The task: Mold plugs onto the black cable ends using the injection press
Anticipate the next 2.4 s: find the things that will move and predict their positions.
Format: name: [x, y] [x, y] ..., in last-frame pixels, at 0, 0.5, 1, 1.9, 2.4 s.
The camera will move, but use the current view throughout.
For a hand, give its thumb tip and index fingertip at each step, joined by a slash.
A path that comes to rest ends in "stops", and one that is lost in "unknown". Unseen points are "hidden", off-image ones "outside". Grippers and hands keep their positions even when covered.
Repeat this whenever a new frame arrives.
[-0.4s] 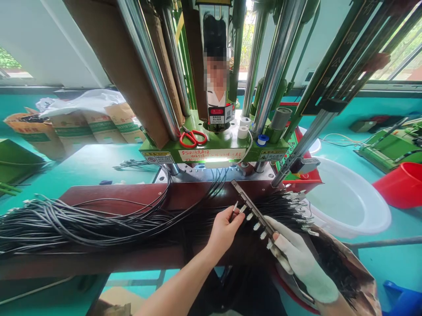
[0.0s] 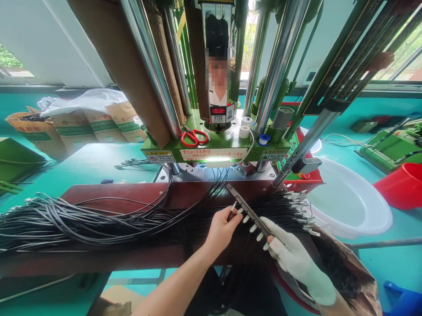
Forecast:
metal plug holder bar: [253, 216] [256, 215] [253, 217] [245, 202] [230, 190]
bunch of black cables with connectors: [244, 227] [245, 226] [244, 228] [242, 219] [232, 204]
left hand: [242, 214]/[238, 222] [236, 203]/[232, 216] [233, 206]/[232, 220] [212, 227]/[215, 227] [191, 197]/[194, 200]
right hand: [270, 235]/[260, 218] [273, 230]/[264, 217] [271, 233]/[260, 219] [266, 208]/[259, 209] [248, 186]/[243, 186]

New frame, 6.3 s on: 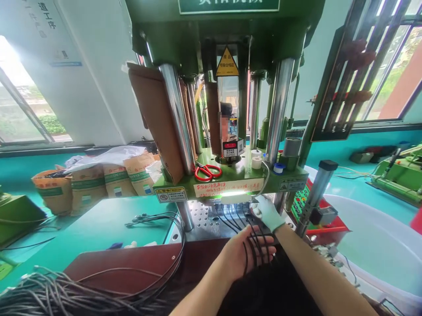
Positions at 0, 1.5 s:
metal plug holder bar: [249, 209] [245, 233]
bunch of black cables with connectors: [249, 237] [156, 228]
left hand: [250, 226]/[259, 229] [145, 216]/[146, 218]
right hand: [251, 193]/[249, 197] [276, 226]/[271, 227]

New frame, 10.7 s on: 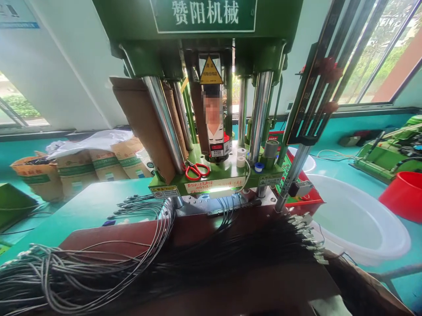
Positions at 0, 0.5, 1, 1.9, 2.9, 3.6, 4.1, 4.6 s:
bunch of black cables with connectors: hidden hidden hidden [260, 232] [284, 253] [286, 267] [269, 303] [274, 287]

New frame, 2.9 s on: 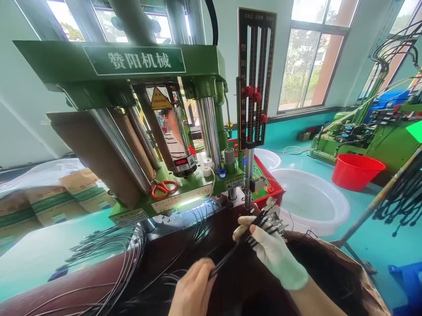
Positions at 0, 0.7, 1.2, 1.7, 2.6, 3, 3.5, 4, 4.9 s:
metal plug holder bar: hidden hidden hidden hidden [210, 214] [235, 224] [240, 232] [237, 233] [234, 237]
bunch of black cables with connectors: [243, 241] [243, 252] [234, 289] [237, 273] [211, 257] [215, 259] [237, 259] [236, 259] [229, 258]
left hand: [213, 272]/[216, 277] [211, 285]/[213, 290] [235, 303]/[243, 303] [241, 266]/[249, 285] [216, 251]/[220, 261] [218, 251]/[223, 258] [248, 255]/[244, 265] [244, 255]/[244, 265] [236, 254]/[237, 266]
right hand: [253, 226]/[241, 219] [257, 233]/[241, 216] [224, 304]/[205, 300] [228, 244]/[215, 249] [229, 213]/[223, 208] [254, 234]/[252, 235] [252, 239]/[243, 235] [247, 248]/[243, 236] [246, 250]/[241, 238]

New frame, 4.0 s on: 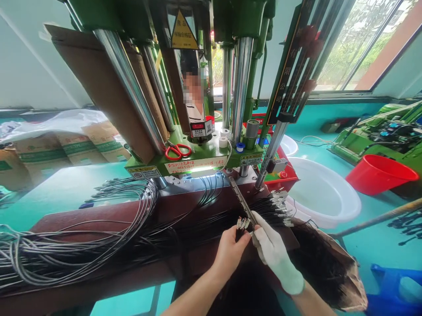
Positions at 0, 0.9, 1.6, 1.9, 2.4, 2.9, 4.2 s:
metal plug holder bar: [247, 209] [242, 212] [240, 214] [242, 215] [240, 217] stops
bunch of black cables with connectors: [241, 231] [234, 229] [233, 229] stops
left hand: [251, 230]/[248, 238] [242, 227]/[241, 236] [240, 226]/[236, 231] [228, 215]/[228, 224] [232, 220]/[230, 227] [230, 216]/[230, 222] [221, 209]/[223, 217]

